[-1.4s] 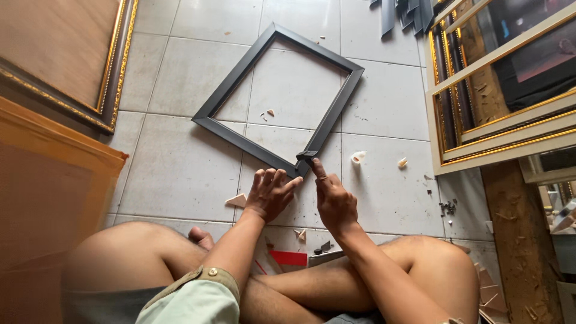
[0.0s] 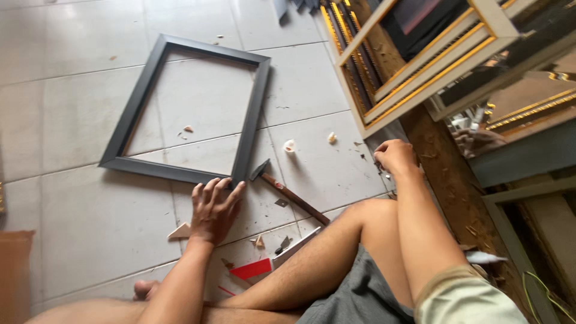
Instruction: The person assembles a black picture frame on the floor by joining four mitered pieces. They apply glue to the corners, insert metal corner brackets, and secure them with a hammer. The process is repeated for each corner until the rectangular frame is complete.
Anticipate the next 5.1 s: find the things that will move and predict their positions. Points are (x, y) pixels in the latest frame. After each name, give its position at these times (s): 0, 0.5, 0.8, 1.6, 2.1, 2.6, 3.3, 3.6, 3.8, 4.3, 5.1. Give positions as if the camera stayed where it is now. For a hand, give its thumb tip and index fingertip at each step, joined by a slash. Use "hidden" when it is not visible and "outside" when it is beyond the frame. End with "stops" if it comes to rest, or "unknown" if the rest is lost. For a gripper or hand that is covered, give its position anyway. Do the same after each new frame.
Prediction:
small hammer with wooden handle: (287, 193) (287, 193) (287, 193) hidden hidden hidden (272, 170) (246, 180) (242, 180) (241, 175) (239, 182)
small metal corner fastener: hidden hidden (375, 173) (232, 177) (233, 178) (232, 179) hidden hidden hidden hidden hidden
right hand: (376, 156)/(374, 153) (373, 162)/(373, 158) (375, 167)/(374, 165) (236, 180)/(233, 175) (238, 180)/(233, 176) (238, 181)/(233, 176) (268, 180)/(273, 169) (253, 189)/(241, 169) (251, 190)/(237, 169) stops

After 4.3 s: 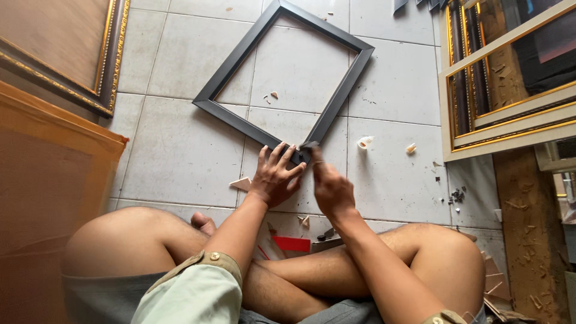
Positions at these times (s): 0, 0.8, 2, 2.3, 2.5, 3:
black picture frame with gold-trimmed front: (285, 81) (285, 81) (281, 79) (289, 73) outside (282, 45)
small hammer with wooden handle: (313, 155) (308, 160) (346, 175) (356, 188) (360, 191) hidden
left hand: (299, 175)/(304, 166) (299, 175)/(304, 166) (319, 148)/(309, 134) (337, 114)/(318, 102) (311, 76)/(312, 56) (271, 125)/(275, 113)
right hand: (315, 171)/(312, 147) (312, 171)/(307, 148) (339, 175)/(342, 154) (312, 165)/(308, 168) (313, 140)/(271, 156) (326, 130)/(321, 120)

